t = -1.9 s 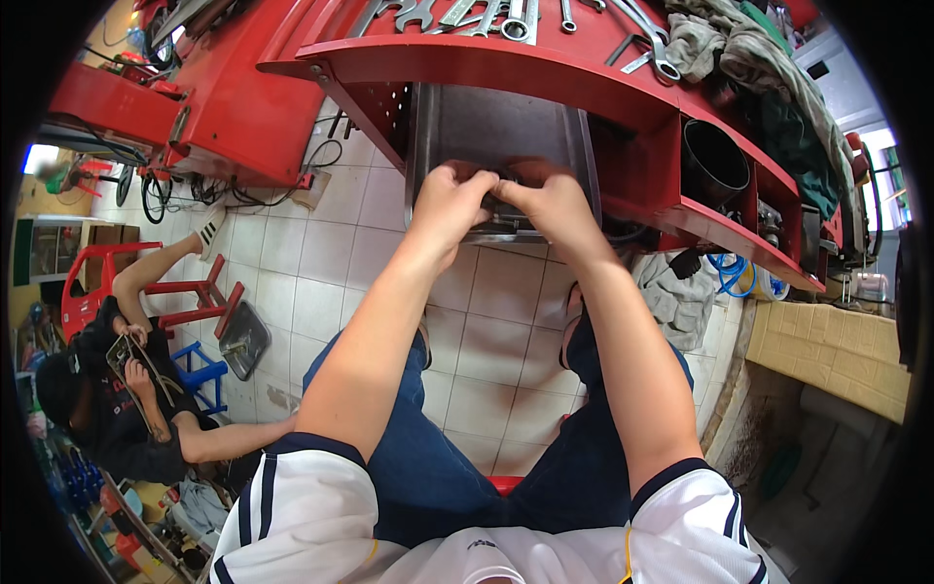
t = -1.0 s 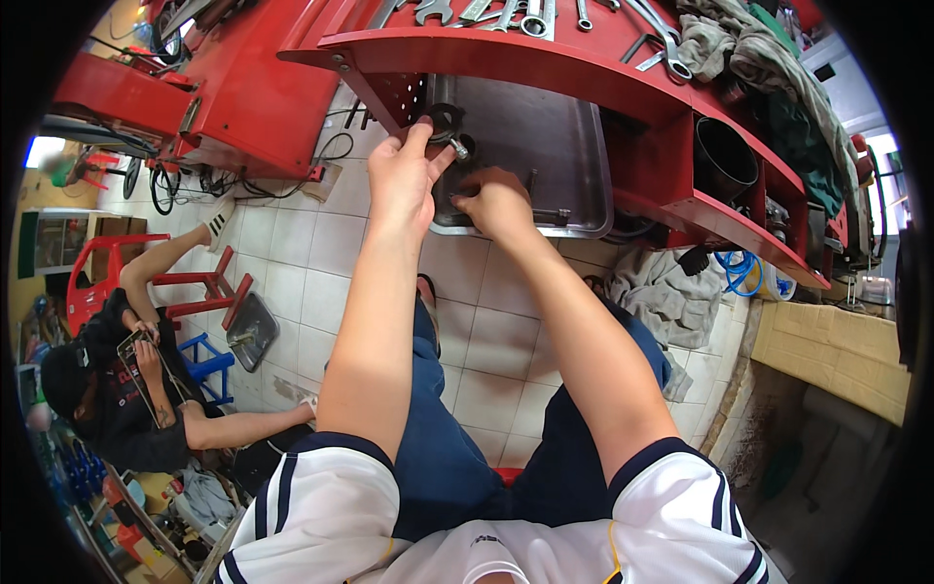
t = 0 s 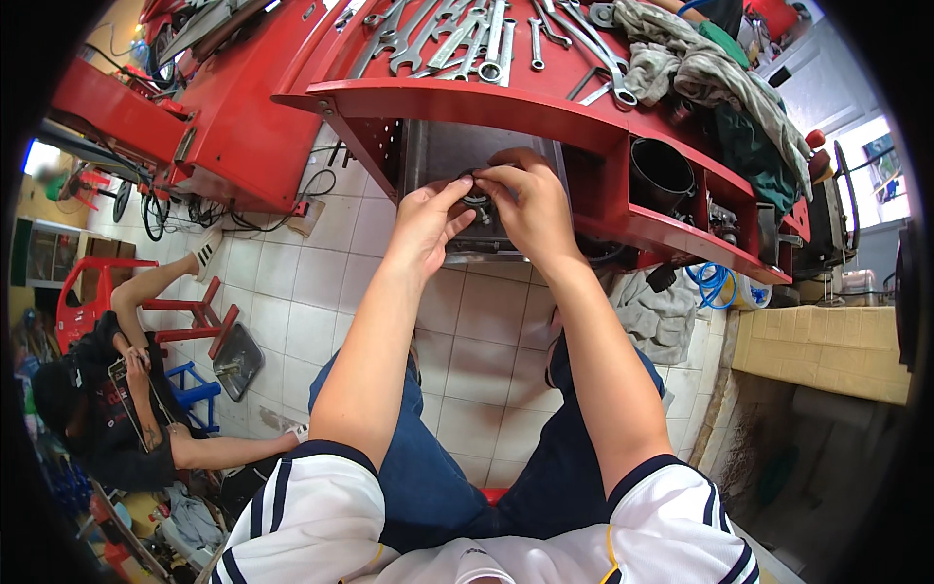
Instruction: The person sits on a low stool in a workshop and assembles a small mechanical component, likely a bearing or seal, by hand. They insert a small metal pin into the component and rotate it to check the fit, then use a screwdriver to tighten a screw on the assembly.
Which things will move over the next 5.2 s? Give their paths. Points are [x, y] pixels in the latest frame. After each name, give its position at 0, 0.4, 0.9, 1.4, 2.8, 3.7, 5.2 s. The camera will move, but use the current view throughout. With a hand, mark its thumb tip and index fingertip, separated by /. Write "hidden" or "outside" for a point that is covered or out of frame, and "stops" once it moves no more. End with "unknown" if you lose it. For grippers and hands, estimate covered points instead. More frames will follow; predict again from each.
metal ring collar with silver bolt: [474, 190] [478, 193] [489, 198] [509, 196] [490, 201] [480, 204] [480, 201]
left hand: [465, 179]/[469, 182] [474, 186]/[476, 189] [484, 189]/[481, 192] [488, 199]/[497, 193] [483, 212]/[487, 196] [478, 218]/[482, 202] [478, 209]/[483, 200]
right hand: [485, 184]/[482, 175] [501, 178]/[488, 170] [506, 201]/[508, 191] [522, 196]/[521, 189] [503, 237]/[510, 225] [492, 232]/[497, 223] [504, 219]/[495, 222]

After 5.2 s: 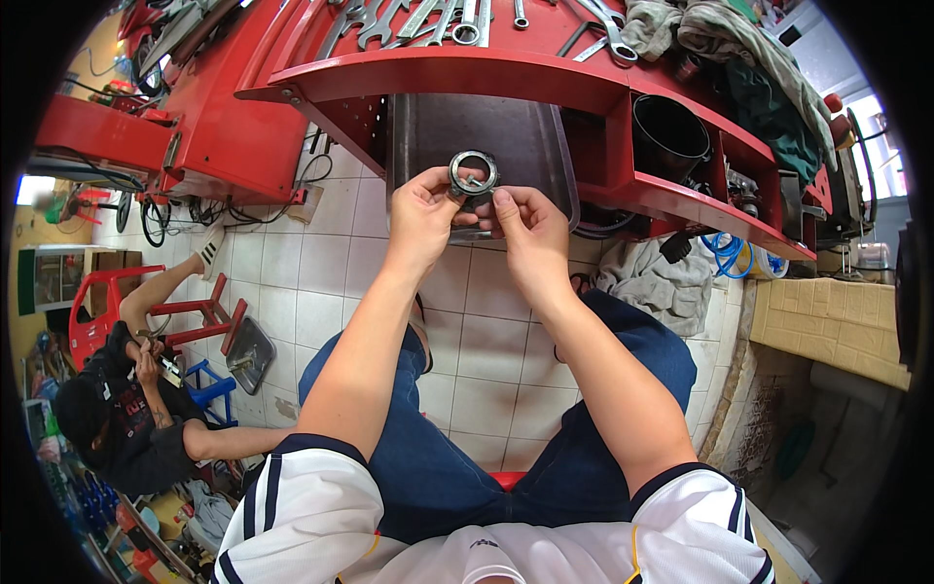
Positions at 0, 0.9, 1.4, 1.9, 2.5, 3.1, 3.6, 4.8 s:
right hand: [499, 192]/[490, 196] [480, 205]/[485, 199] [492, 202]/[497, 195] [486, 206]/[490, 200] [478, 207]/[485, 206] [483, 201]/[478, 210] [495, 194]/[472, 223] [497, 188]/[474, 216]

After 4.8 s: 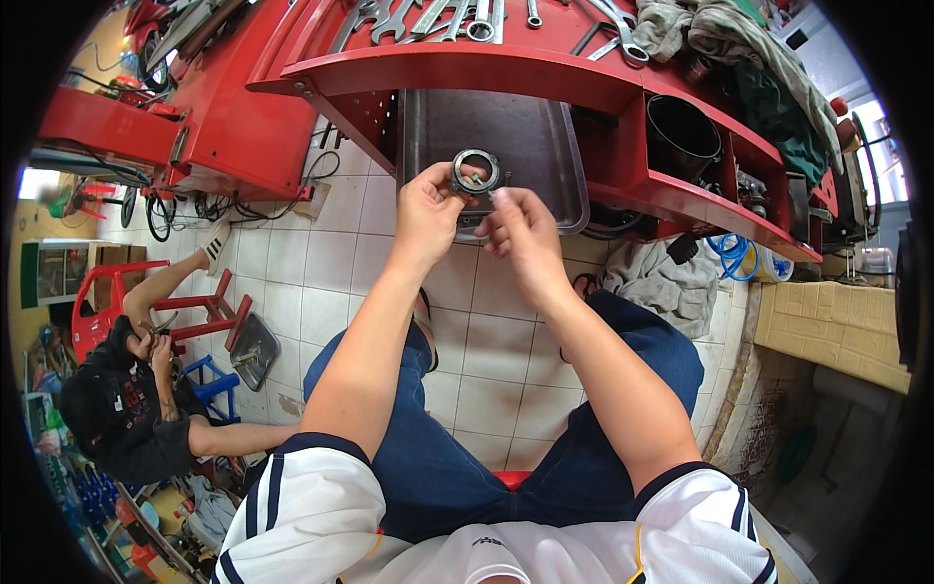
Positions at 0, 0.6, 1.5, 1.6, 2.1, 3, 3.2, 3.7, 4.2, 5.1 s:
metal ring collar with silver bolt: [474, 172] [478, 172] [482, 175] [482, 175] [482, 174] [480, 170] [470, 167] [428, 161] [396, 171] [385, 168]
left hand: [475, 183]/[478, 172] [473, 188]/[480, 174] [475, 190]/[482, 177] [475, 190]/[482, 177] [474, 194]/[483, 176] [473, 184]/[479, 164] [451, 186]/[470, 155] [401, 144]/[425, 164] [354, 156]/[400, 169] [337, 156]/[388, 162]
right hand: [510, 186]/[486, 213] [507, 187]/[491, 206] [520, 185]/[492, 214] [518, 185]/[491, 214] [519, 184]/[495, 209] [502, 193]/[489, 214] [489, 204]/[486, 216] [518, 187]/[519, 180] [509, 210]/[499, 203] [484, 204]/[481, 192]

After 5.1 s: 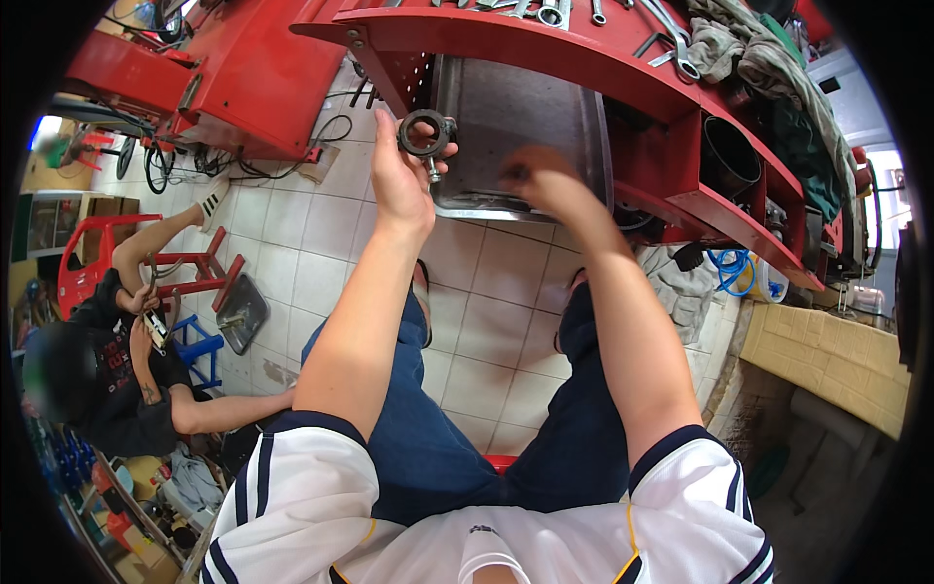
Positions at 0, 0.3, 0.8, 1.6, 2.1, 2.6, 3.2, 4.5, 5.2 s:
metal ring collar with silver bolt: [423, 134] [434, 134] [436, 131] [456, 133] [472, 139] [470, 138] [477, 131] [525, 177] [533, 205]
small dark bolt: hidden hidden hidden hidden hidden hidden [560, 125] [549, 170] [564, 158]
left hand: [373, 114]/[427, 128] [383, 113]/[437, 128] [385, 111]/[439, 125] [415, 111]/[462, 126] [431, 112]/[479, 130] [429, 112]/[478, 130] [442, 124]/[485, 122] [527, 182]/[531, 170] [538, 202]/[545, 205]
right hand: [509, 185]/[506, 173] [481, 203]/[478, 191] [510, 177]/[504, 162] [499, 203]/[493, 195] [496, 203]/[493, 196] [502, 198]/[503, 191] [533, 129]/[540, 121] [535, 174]/[540, 160] [558, 154]/[542, 170]

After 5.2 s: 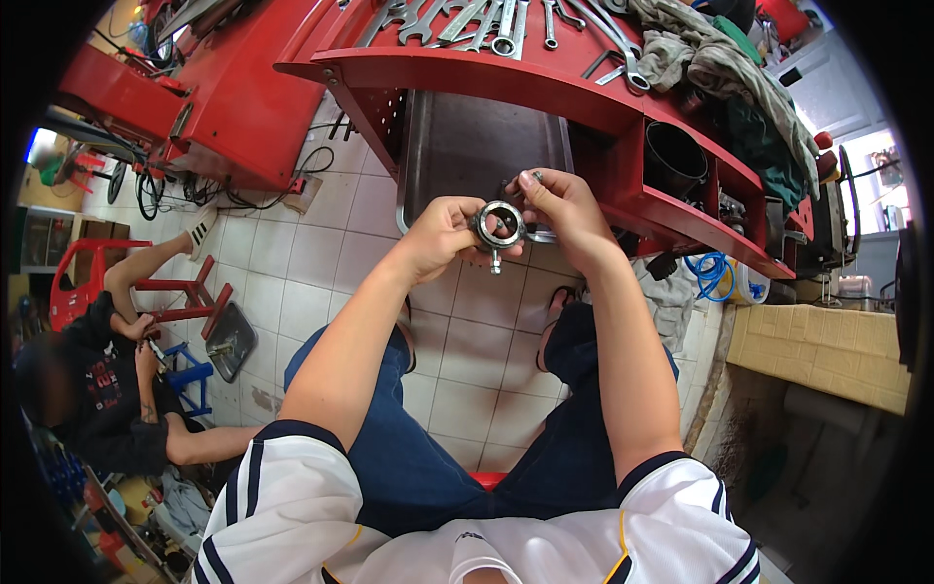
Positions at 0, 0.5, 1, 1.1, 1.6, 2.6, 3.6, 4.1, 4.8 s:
small dark bolt: [525, 180] [517, 188] [503, 198] [502, 198] [505, 198] [505, 201] [522, 208] stops
right hand: [519, 176]/[505, 192] [510, 191]/[505, 176] [507, 191]/[499, 184] [507, 193]/[498, 189] [510, 190]/[504, 186] [511, 195]/[507, 191] [521, 196]/[514, 202] [527, 195]/[516, 192] [527, 199]/[515, 175]

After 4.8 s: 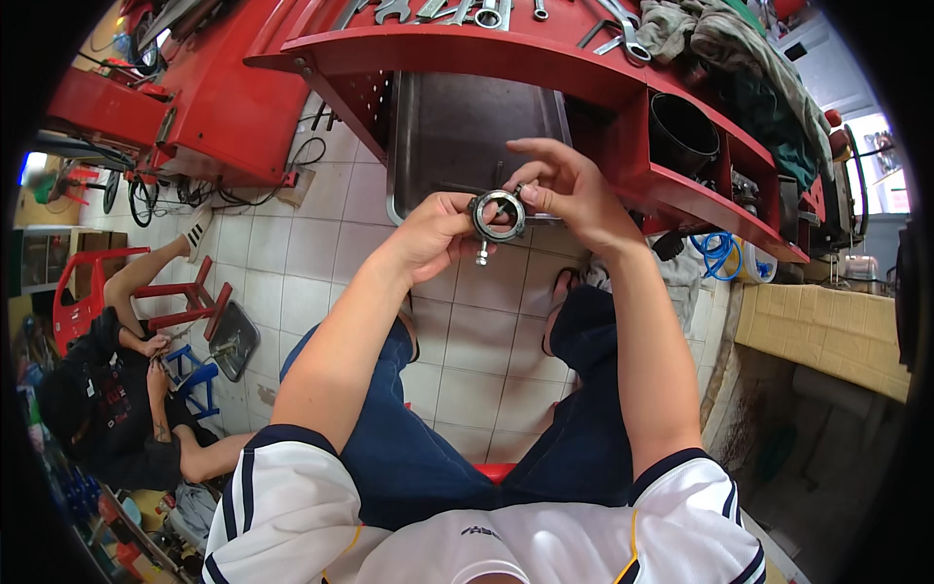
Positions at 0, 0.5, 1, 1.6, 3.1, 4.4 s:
metal ring collar with silver bolt: [498, 216] [501, 219] [503, 219] [503, 218] [505, 224] [513, 236]
small dark bolt: [518, 191] [522, 194] [522, 194] [521, 194] [521, 198] [529, 213]
left hand: [494, 211]/[506, 216] [496, 216]/[509, 220] [501, 215]/[513, 220] [499, 216]/[511, 218] [507, 221]/[517, 218] [512, 229]/[517, 228]
right hand: [522, 181]/[508, 156] [521, 170]/[510, 149] [532, 188]/[511, 159] [523, 173]/[511, 154] [525, 191]/[515, 175] [530, 214]/[511, 177]

